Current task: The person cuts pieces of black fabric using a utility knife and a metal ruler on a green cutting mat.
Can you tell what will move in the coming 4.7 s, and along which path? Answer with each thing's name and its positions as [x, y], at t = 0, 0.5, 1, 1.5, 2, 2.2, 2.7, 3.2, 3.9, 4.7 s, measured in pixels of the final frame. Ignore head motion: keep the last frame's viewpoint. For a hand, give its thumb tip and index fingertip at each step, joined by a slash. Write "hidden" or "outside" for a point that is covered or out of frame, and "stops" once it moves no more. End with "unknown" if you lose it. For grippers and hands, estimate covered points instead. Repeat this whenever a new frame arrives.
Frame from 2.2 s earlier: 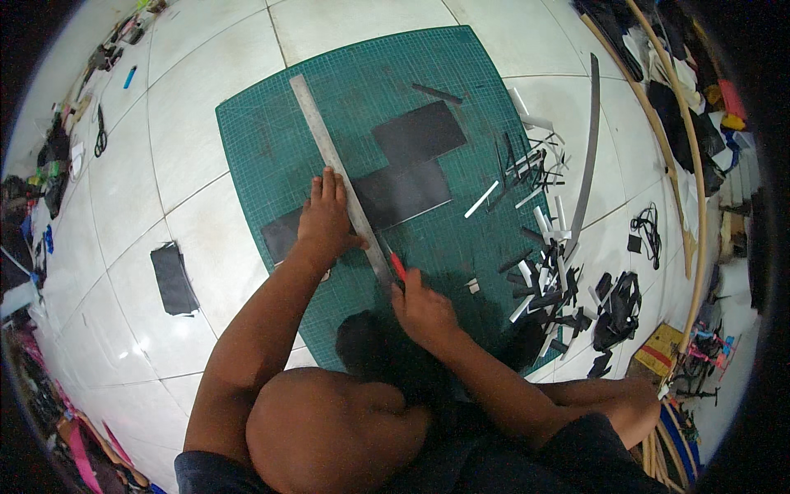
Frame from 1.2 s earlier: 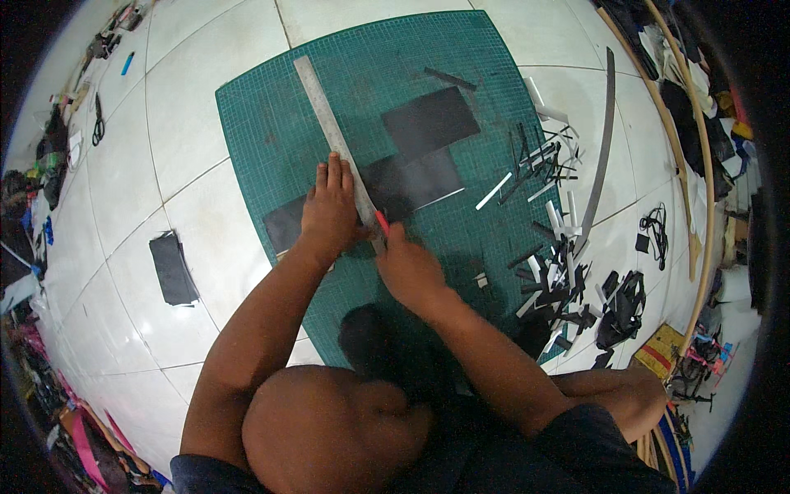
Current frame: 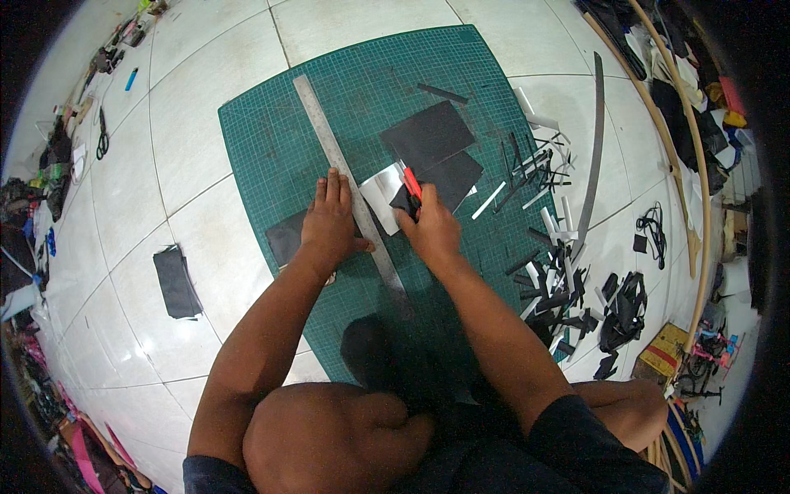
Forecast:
red utility knife: [412, 184] [378, 222] [381, 239] [401, 271] [379, 224] [376, 221] [400, 276] [451, 219] [441, 209] [447, 198]
right hand: [397, 211]/[420, 195] [374, 247]/[387, 239] [380, 263]/[392, 254] [401, 294]/[414, 285] [374, 248]/[388, 240] [373, 245]/[388, 233] [399, 301]/[411, 295] [441, 240]/[457, 227] [437, 242]/[444, 230] [440, 241]/[441, 219]

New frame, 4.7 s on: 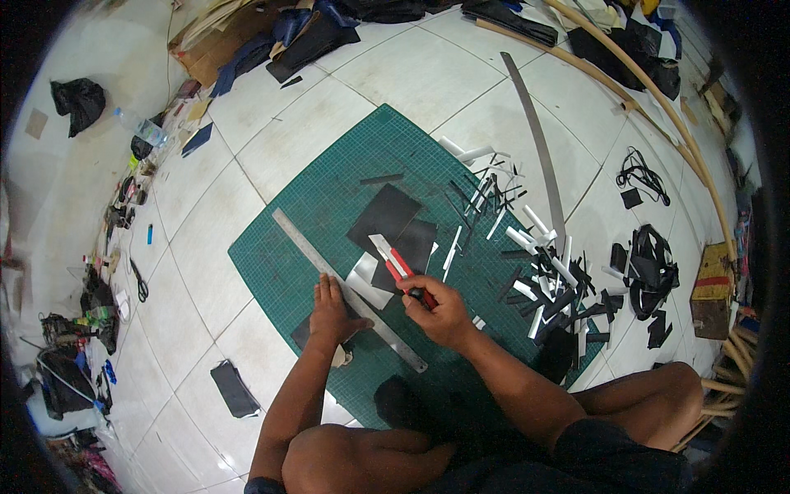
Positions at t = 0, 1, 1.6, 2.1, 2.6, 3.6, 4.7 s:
red utility knife: [399, 267] [397, 261] [429, 254] [511, 260] [501, 265] hidden [630, 255]
right hand: [406, 301]/[401, 284] [400, 298]/[407, 281] [429, 268]/[436, 257] [506, 273]/[507, 258] [491, 261]/[501, 269] [488, 260]/[505, 265] [637, 225]/[634, 227]

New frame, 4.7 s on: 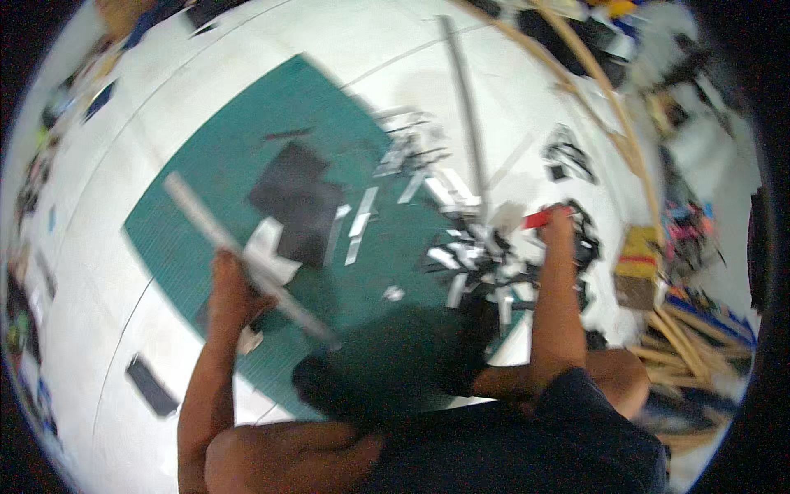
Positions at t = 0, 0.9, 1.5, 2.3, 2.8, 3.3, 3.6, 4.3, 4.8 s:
red utility knife: [537, 220] [269, 262] [258, 244] [259, 278] [258, 282] [262, 287] [278, 301] [271, 261] [256, 228]
silver-backed fabric pieces: [268, 251] [268, 251] [268, 251] [268, 251] [268, 251] [268, 251] [268, 251] [239, 270] [230, 257]
right hand: [546, 192]/[542, 193] [279, 268]/[271, 247] [257, 260]/[263, 256] [269, 299]/[274, 284] [268, 304]/[275, 291] [275, 309]/[280, 297] [295, 324]/[298, 310] [262, 295]/[278, 272] [252, 258]/[266, 240]

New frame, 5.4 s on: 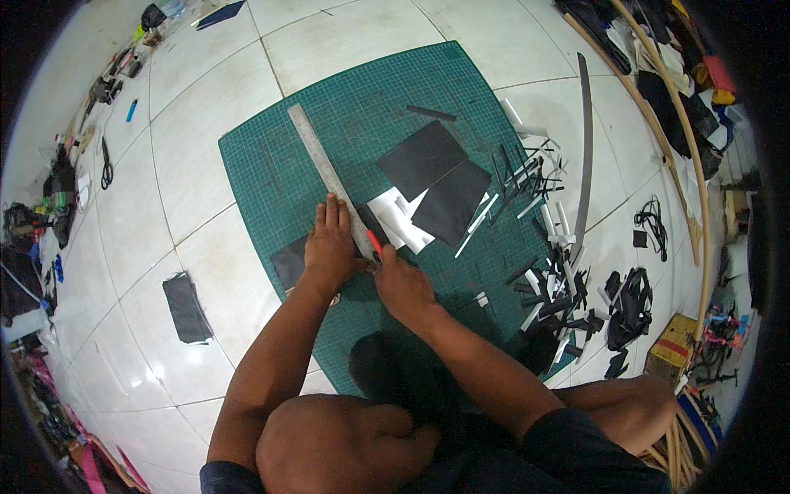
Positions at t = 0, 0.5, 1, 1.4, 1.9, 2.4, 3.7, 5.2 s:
red utility knife: [374, 242] [391, 275] [408, 295] [387, 203] [398, 185] [376, 241] [478, 252] [509, 287]
stack of black fabric rectangles: [421, 156] [421, 156] [421, 156] [421, 156] [421, 156] [421, 156] [421, 156] [421, 134]
silver-backed fabric pieces: [399, 219] [399, 219] [399, 219] [399, 219] [399, 219] [399, 219] [399, 219] [413, 179]
left hand: [368, 269]/[337, 202] [368, 270]/[338, 202] [367, 269]/[338, 202] [369, 269]/[339, 202] [369, 269]/[340, 202] [368, 269]/[337, 201] [375, 240]/[336, 192] [418, 207]/[389, 197]
right hand: [376, 268]/[388, 259] [399, 306]/[406, 291] [415, 321]/[425, 310] [374, 237]/[393, 218] [385, 214]/[404, 201] [379, 268]/[392, 259] [468, 274]/[479, 272] [443, 160]/[432, 133]

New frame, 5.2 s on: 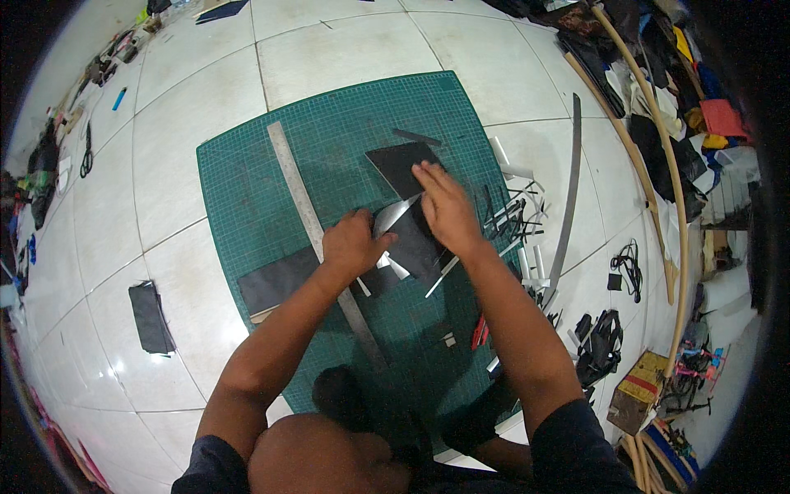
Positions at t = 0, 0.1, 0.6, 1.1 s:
stack of black fabric rectangles: [405, 167] [417, 154] [453, 158] [453, 158]
silver-backed fabric pieces: [391, 220] [393, 218] [396, 225] [373, 242]
left hand: [393, 240]/[365, 227] [396, 241]/[369, 228] [388, 243]/[378, 231] [383, 257]/[382, 250]
right hand: [424, 196]/[416, 167] [441, 181]/[433, 152] [448, 246]/[470, 223] [440, 237]/[421, 243]

